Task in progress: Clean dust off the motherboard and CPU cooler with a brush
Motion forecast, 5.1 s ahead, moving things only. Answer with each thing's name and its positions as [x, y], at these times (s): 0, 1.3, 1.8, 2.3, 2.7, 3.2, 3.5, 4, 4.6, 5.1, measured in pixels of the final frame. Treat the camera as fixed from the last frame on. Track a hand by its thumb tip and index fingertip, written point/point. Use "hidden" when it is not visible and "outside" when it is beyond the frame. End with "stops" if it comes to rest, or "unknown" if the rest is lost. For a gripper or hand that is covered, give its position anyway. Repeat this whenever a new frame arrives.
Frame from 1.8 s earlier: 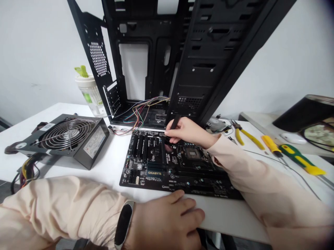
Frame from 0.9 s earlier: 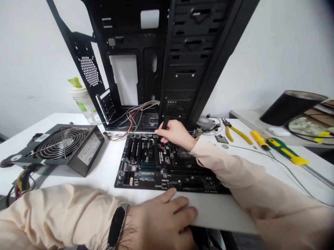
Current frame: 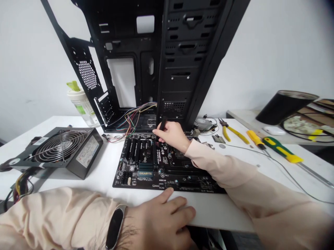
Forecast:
black-handled dusting brush: [161, 130] [162, 128] [160, 128] [164, 130] [160, 128] [158, 135] [159, 132] [162, 132] [176, 131] [202, 132]
left hand: [186, 240]/[180, 232] [189, 236]/[180, 234] [189, 234]/[179, 235] [188, 235]/[180, 231] [188, 238]/[182, 231] [187, 234]/[181, 229] [187, 233]/[182, 229] [188, 232]/[185, 228] [190, 231]/[182, 231] [188, 232]/[183, 228]
right hand: [153, 131]/[157, 134] [155, 128]/[157, 131] [153, 127]/[152, 129] [162, 135]/[162, 138] [156, 129]/[155, 131] [156, 136]/[153, 138] [156, 134]/[153, 137] [157, 135]/[155, 137] [174, 134]/[170, 139] [196, 134]/[195, 139]

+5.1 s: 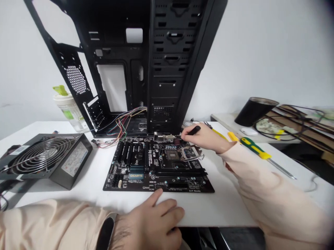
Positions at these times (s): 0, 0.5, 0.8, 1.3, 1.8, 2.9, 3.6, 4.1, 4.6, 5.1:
black-handled dusting brush: [188, 135] [211, 133] [195, 141] [201, 137] [205, 138] [217, 134] [209, 133] [199, 142] [199, 138] [185, 158]
left hand: [178, 234]/[174, 230] [182, 246]/[175, 232] outside/[175, 231] outside/[175, 231] outside/[175, 231] outside/[176, 231] outside/[176, 232] outside/[175, 233] [180, 249]/[177, 232] [179, 246]/[176, 231]
right hand: [184, 137]/[183, 142] [206, 133]/[204, 136] [191, 140]/[189, 142] [195, 137]/[193, 139] [201, 138]/[201, 141] [208, 122]/[208, 126] [243, 112]/[217, 124] [199, 133]/[201, 137] [214, 131]/[200, 133] [184, 160]/[186, 162]

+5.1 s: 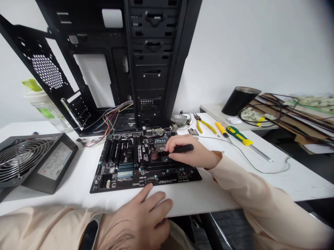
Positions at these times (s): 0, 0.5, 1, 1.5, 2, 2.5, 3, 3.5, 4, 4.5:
black-handled dusting brush: [172, 151] [195, 141] [178, 150] [196, 143] [191, 141] [180, 151] [198, 145] [173, 151] [191, 147] [192, 138]
left hand: [166, 236]/[164, 222] [166, 237]/[163, 223] [167, 239]/[164, 222] [168, 243]/[165, 223] [167, 239]/[163, 223] [168, 238]/[164, 222] [167, 242]/[165, 223] stops
right hand: [170, 153]/[173, 155] [188, 143]/[189, 146] [173, 150]/[176, 156] [193, 143]/[202, 147] [190, 134]/[185, 142] [174, 151]/[177, 158] [192, 143]/[201, 147] [171, 150]/[169, 152] [185, 144]/[196, 149] [190, 124]/[187, 137]

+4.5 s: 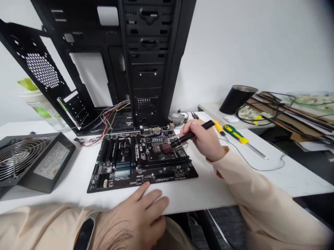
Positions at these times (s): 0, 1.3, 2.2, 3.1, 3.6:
black-handled dusting brush: [187, 137] [175, 150] [174, 158] [171, 164] [170, 166]
left hand: [163, 237]/[162, 220] [163, 236]/[161, 220] [162, 233]/[161, 220] [161, 227]/[161, 219] [160, 229]/[160, 221]
right hand: [185, 123]/[183, 136] [177, 148]/[168, 150] [174, 159]/[165, 161] [169, 163]/[165, 165] [168, 164]/[167, 165]

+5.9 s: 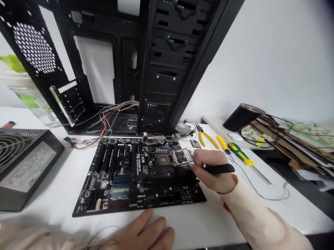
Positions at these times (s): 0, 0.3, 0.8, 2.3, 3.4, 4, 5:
black-handled dusting brush: [206, 170] [191, 169] [206, 159] [206, 163] hidden [98, 184] [115, 187]
right hand: [190, 164]/[205, 175] [184, 164]/[191, 171] [197, 151]/[203, 161] [194, 155]/[202, 165] unknown

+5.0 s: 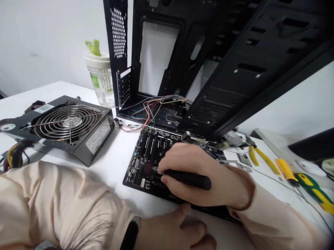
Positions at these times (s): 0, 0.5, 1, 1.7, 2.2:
black-handled dusting brush: [175, 176] [162, 169] [175, 170] [170, 172] [163, 178]
right hand: [160, 176]/[157, 178] [158, 172]/[153, 172] [162, 175]/[159, 177] [160, 180]/[154, 178] [155, 186]/[151, 181]

